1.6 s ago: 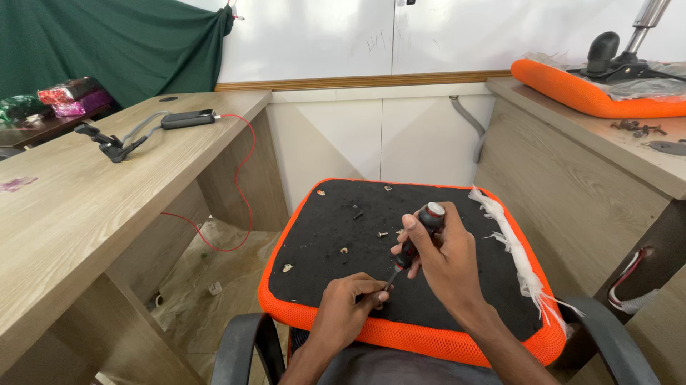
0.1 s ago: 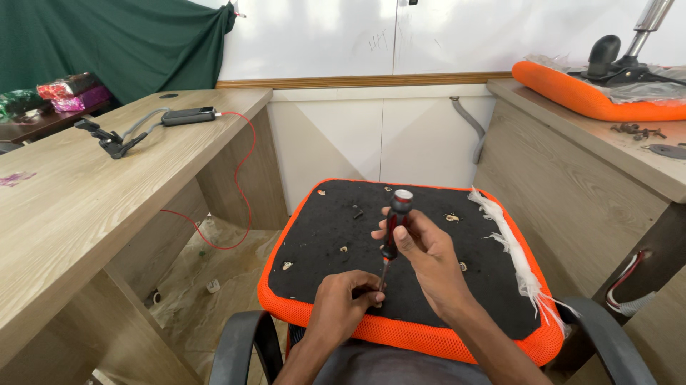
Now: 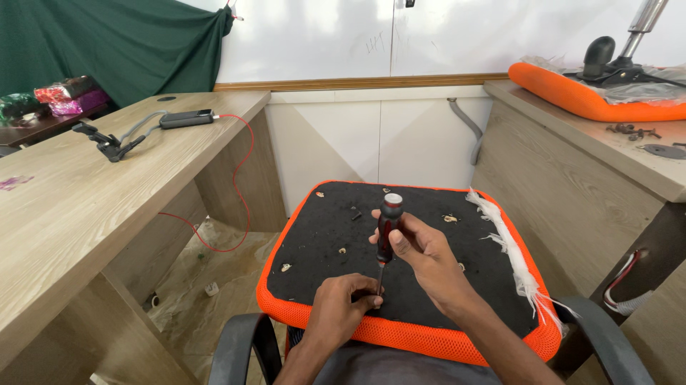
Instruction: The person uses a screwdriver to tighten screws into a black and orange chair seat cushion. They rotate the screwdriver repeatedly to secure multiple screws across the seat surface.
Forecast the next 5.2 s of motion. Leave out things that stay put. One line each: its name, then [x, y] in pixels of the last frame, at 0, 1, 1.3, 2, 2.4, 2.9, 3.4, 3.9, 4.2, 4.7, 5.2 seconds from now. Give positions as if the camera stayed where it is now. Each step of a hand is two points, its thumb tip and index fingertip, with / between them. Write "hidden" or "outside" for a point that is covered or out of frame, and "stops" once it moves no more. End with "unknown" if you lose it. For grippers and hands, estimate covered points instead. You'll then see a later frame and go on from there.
left hand: [379, 298]/[380, 290] [381, 299]/[379, 291] [379, 300]/[379, 289] [368, 298]/[376, 294] [360, 296]/[373, 289] [371, 306]/[374, 291] [374, 304]/[374, 294] stops
right hand: [391, 232]/[376, 217] [404, 233]/[384, 225] [373, 251]/[374, 235] [372, 254]/[369, 237] [387, 245]/[383, 230] [381, 248]/[382, 229] [372, 256]/[369, 236] [371, 259]/[371, 242] [376, 252]/[374, 242] [379, 250]/[379, 235] [378, 252]/[377, 230]

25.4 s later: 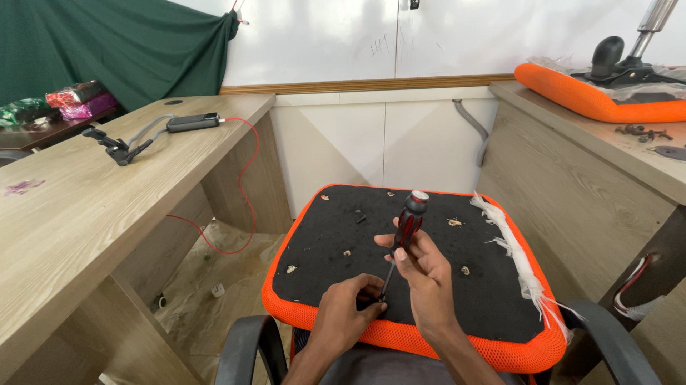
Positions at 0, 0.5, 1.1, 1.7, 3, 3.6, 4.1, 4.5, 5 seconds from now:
red and black screwdriver: [403, 238] [393, 237] [391, 237] [402, 237] [406, 283] [447, 267] [527, 263] [512, 243] [510, 209]
black and orange seat cushion: [408, 262] [408, 262] [408, 262] [408, 262] [408, 262] [408, 262] [410, 263] [403, 259] [415, 239]
small dark screw: [382, 298] [382, 299] [382, 299] [382, 298] hidden hidden [415, 266] stops
left hand: [384, 306]/[382, 287] [384, 307]/[381, 288] [384, 306]/[380, 288] [385, 306]/[381, 287] [377, 294]/[374, 285] [374, 288]/[374, 278] [313, 255]/[289, 228] [288, 256]/[270, 244] [330, 256]/[294, 251]
right hand: [396, 249]/[394, 223] [394, 249]/[388, 229] [383, 253]/[385, 230] [398, 249]/[392, 224] [381, 291]/[388, 290] [419, 272]/[431, 261] [507, 269]/[530, 281] [510, 255]/[518, 247] [510, 220]/[515, 215]

